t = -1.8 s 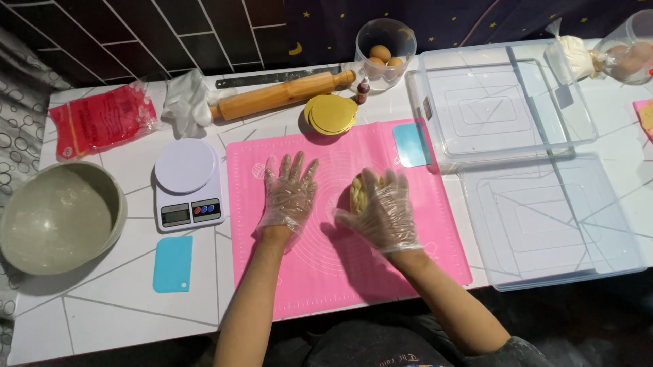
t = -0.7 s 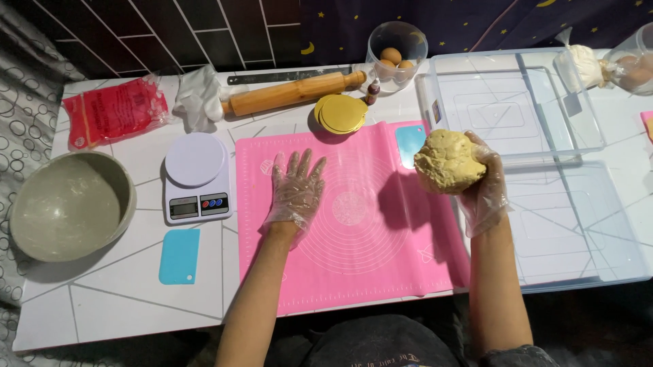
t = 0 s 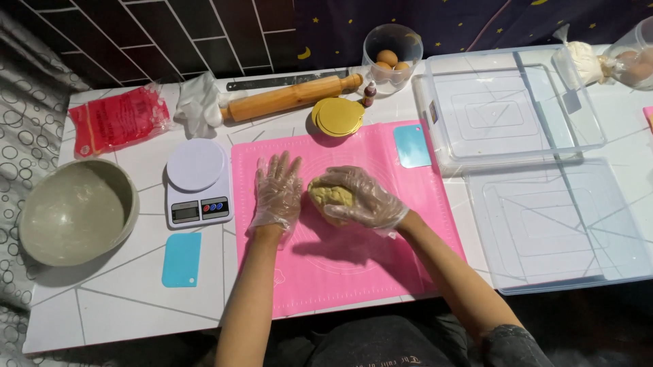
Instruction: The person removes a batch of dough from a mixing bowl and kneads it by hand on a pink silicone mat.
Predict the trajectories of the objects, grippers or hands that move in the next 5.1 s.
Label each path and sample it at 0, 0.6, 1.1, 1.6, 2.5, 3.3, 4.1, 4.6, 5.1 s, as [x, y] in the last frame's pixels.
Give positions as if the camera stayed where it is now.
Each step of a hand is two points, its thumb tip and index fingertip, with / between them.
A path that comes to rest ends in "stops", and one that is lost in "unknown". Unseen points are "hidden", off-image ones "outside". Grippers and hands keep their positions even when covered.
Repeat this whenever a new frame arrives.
ball of yellow dough: [335, 201] [342, 199] [330, 210] [335, 207] [339, 205] [346, 232] [330, 196] [330, 204] [336, 204]
left hand: [298, 185]/[300, 160] [359, 201]/[351, 182] [308, 192]/[316, 169] [319, 191]/[311, 164] [352, 233]/[329, 177] [361, 251]/[355, 232] [339, 185]/[319, 163] [289, 187]/[295, 156] [357, 247]/[335, 173]
right hand: [329, 205]/[317, 182] [391, 159]/[352, 149] [334, 193]/[324, 181] [372, 169]/[349, 155] [391, 166]/[360, 157] [395, 157]/[366, 152] [392, 157]/[363, 153] [392, 160]/[361, 154] [386, 167]/[353, 158]

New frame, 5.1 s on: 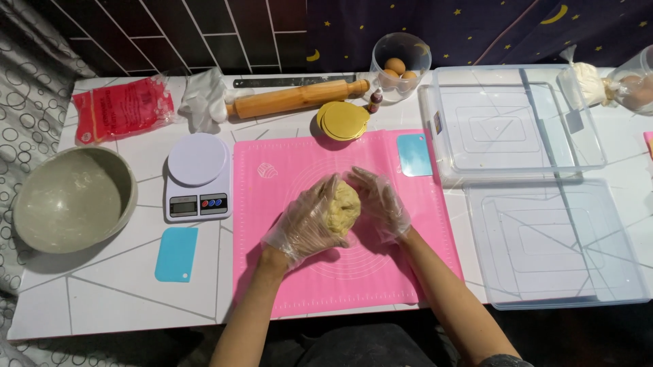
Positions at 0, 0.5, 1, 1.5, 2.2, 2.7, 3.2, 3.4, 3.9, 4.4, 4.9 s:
ball of yellow dough: [336, 208] [321, 194] [322, 191] [344, 208] [347, 211] [352, 207] [350, 207] stops
left hand: [354, 252]/[337, 176] [335, 185]/[317, 165] [305, 161]/[313, 164] [334, 200]/[343, 178] [357, 191]/[352, 160] [366, 187]/[360, 157] [343, 166]/[344, 156] [304, 179]/[332, 153] [318, 221]/[293, 162] [325, 188]/[275, 154] [312, 181]/[315, 144]
right hand: [388, 174]/[355, 162] [397, 169]/[363, 159] [396, 171]/[367, 163] [399, 171]/[363, 160] [363, 199]/[359, 186] [404, 173]/[364, 157] [394, 170]/[367, 158] [382, 175]/[361, 162] [326, 248]/[338, 176] [317, 246]/[329, 224] [322, 267]/[334, 261]

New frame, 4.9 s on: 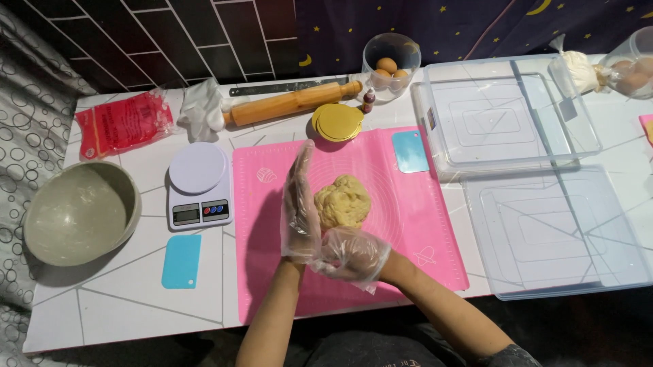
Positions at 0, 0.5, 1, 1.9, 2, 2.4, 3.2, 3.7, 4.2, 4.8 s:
ball of yellow dough: [342, 204] [342, 204] [342, 204] [336, 205] [335, 204] [354, 190] [351, 200] [341, 210] [344, 206] [371, 176]
left hand: [307, 181]/[308, 146] [387, 239]/[380, 241] [370, 244]/[368, 251] [312, 180]/[302, 162] [308, 186]/[299, 164] [304, 189]/[296, 164] stops
right hand: [321, 265]/[334, 260] [382, 175]/[383, 142] [362, 188]/[345, 163] [322, 232]/[321, 182] [326, 229]/[325, 184] [354, 190]/[357, 158] [357, 196]/[346, 170] [356, 187]/[369, 157] [313, 237]/[315, 203] [364, 169]/[368, 143]

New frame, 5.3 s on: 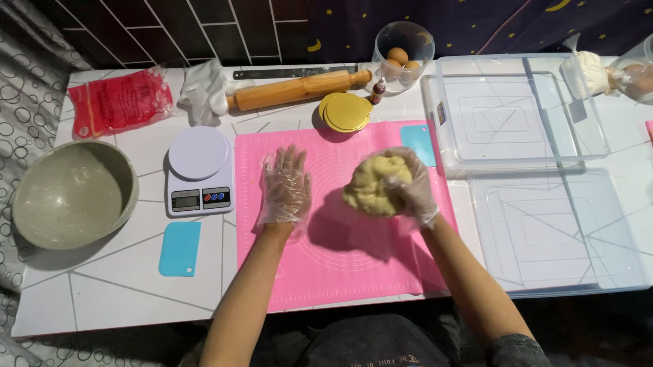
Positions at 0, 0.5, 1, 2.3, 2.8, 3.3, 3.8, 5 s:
ball of yellow dough: [377, 186] [341, 205] [345, 206] [341, 189] [369, 179] [348, 204] [342, 195] [346, 190]
left hand: [306, 179]/[302, 154] [303, 173]/[304, 154] [351, 224]/[346, 180] [273, 179]/[312, 150] [314, 217]/[297, 148] [342, 197]/[344, 170] [340, 180]/[340, 175] [266, 195]/[295, 145]
right hand: [385, 177]/[387, 149] [342, 199]/[340, 170] [370, 174]/[347, 167] [330, 191]/[336, 164] [379, 167]/[369, 149] [358, 187]/[347, 167] [346, 179]/[341, 176] [397, 153]/[377, 125]

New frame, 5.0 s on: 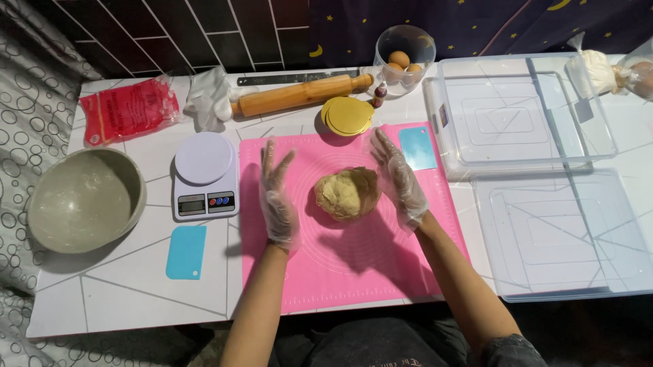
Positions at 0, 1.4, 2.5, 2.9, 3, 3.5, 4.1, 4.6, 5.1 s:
ball of yellow dough: [347, 194] [342, 191] [401, 168] [421, 174] [433, 170] [405, 176] [343, 204] [349, 209] [359, 213]
left hand: [267, 200]/[296, 150] [282, 170]/[303, 157] [324, 179]/[314, 156] [320, 175]/[302, 150] [318, 175]/[300, 151] [304, 176]/[289, 151] [299, 177]/[281, 156] [375, 213]/[343, 186] [311, 157]/[328, 141]
right hand: [396, 157]/[377, 129] [325, 205]/[326, 183] [414, 153]/[409, 133] [423, 156]/[415, 133] [427, 154]/[420, 130] [406, 163]/[405, 133] [345, 186]/[341, 170] [394, 169]/[365, 146] [423, 161]/[389, 129]

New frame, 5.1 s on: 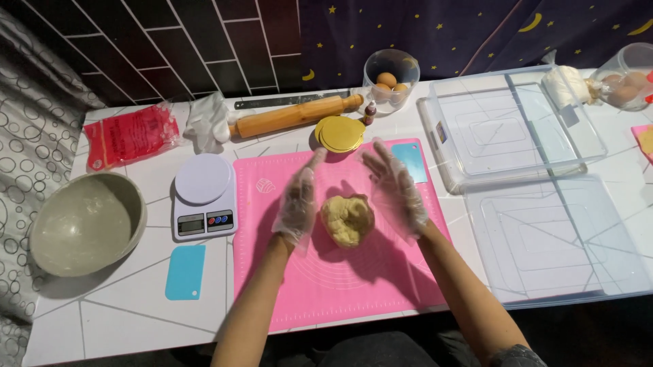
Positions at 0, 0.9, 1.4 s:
left hand: [305, 172]/[321, 156] [368, 192]/[372, 193] [356, 173]/[350, 161]
right hand: [409, 170]/[378, 142] [361, 107]/[353, 75] [387, 133]/[340, 133]

